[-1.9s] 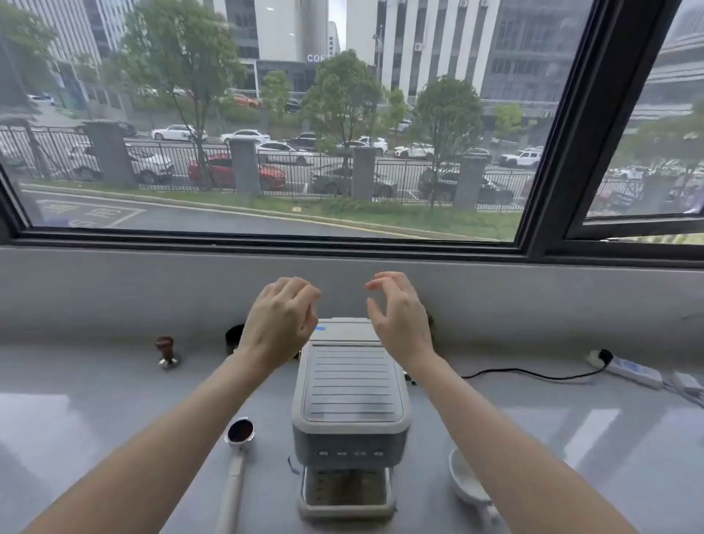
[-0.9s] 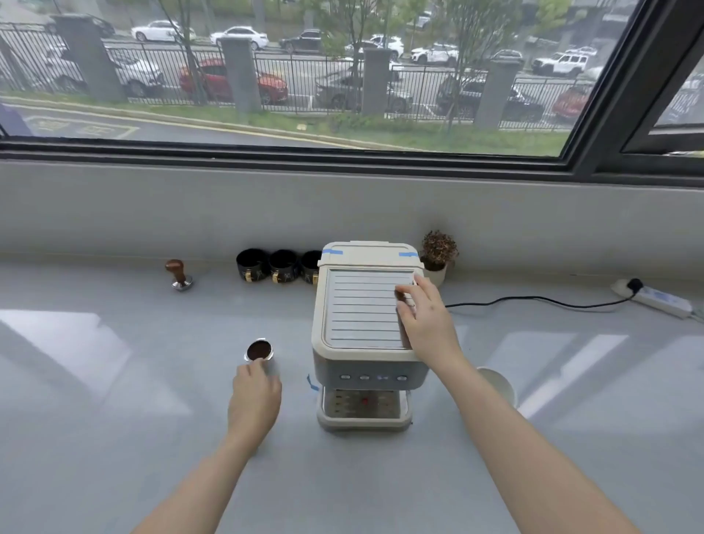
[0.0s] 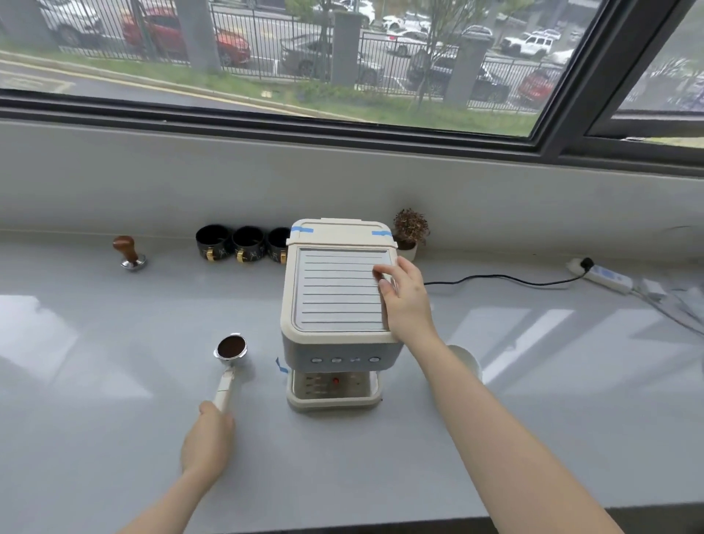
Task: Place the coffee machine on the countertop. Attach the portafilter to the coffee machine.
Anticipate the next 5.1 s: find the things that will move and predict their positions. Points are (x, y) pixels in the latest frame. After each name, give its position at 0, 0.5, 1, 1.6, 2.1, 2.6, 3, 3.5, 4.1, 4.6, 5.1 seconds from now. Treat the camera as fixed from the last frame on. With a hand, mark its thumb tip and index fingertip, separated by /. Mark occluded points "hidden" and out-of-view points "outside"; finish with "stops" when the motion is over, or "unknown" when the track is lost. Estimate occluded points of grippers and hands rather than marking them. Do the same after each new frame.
portafilter with cream handle: (225, 382) (314, 418) (311, 398) (291, 384) (287, 383) (281, 368) (286, 380) (305, 389) (323, 391) (342, 389) (343, 396)
left hand: (217, 419)/(213, 429) (293, 442)/(285, 442) (295, 405)/(294, 408) (291, 388)/(296, 386) (291, 388)/(293, 383) (284, 378)/(288, 367) (290, 387)/(295, 375) (306, 399)/(307, 391) (336, 409)/(320, 415) (356, 408)/(348, 416) (359, 409)/(350, 430)
right hand: (384, 279)/(375, 269) (389, 278)/(379, 268) (387, 277)/(377, 268) (387, 277)/(377, 267) (388, 278)/(377, 268) (388, 278)/(376, 268) (388, 277)/(376, 267) (389, 278)/(377, 267) (389, 277)/(376, 268) (394, 280)/(387, 262) (394, 280)/(387, 261)

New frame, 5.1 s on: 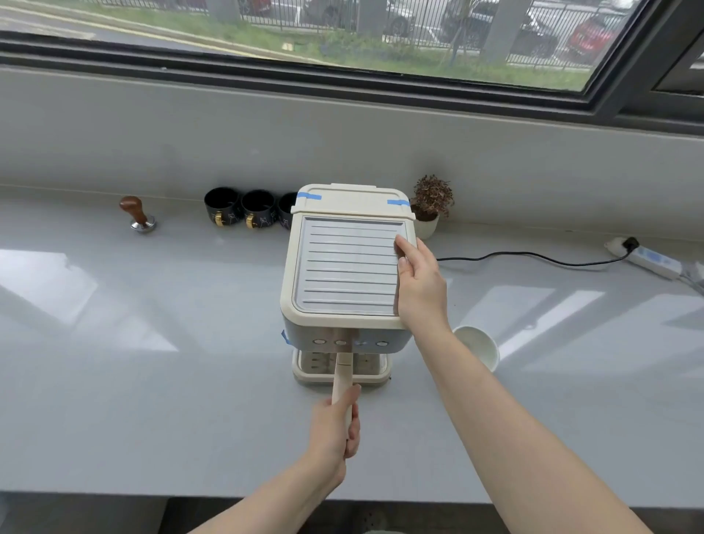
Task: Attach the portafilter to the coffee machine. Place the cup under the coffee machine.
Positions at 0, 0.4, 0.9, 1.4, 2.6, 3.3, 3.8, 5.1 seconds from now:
white cup: (477, 349) (477, 349) (477, 349) (472, 352) (350, 366) stops
left hand: (360, 390)/(350, 411) (334, 385)/(332, 379) (315, 345)/(302, 288) (316, 346)/(303, 291) (318, 344)/(304, 291) (315, 344)/(300, 290) (315, 348)/(301, 292) (315, 350)/(303, 296)
right hand: (406, 256)/(399, 234) (406, 259)/(395, 239) (450, 341)/(443, 320) (470, 373)/(478, 384) (371, 364)/(370, 374) (427, 321)/(418, 307) (356, 347)/(422, 292) (375, 348)/(421, 292)

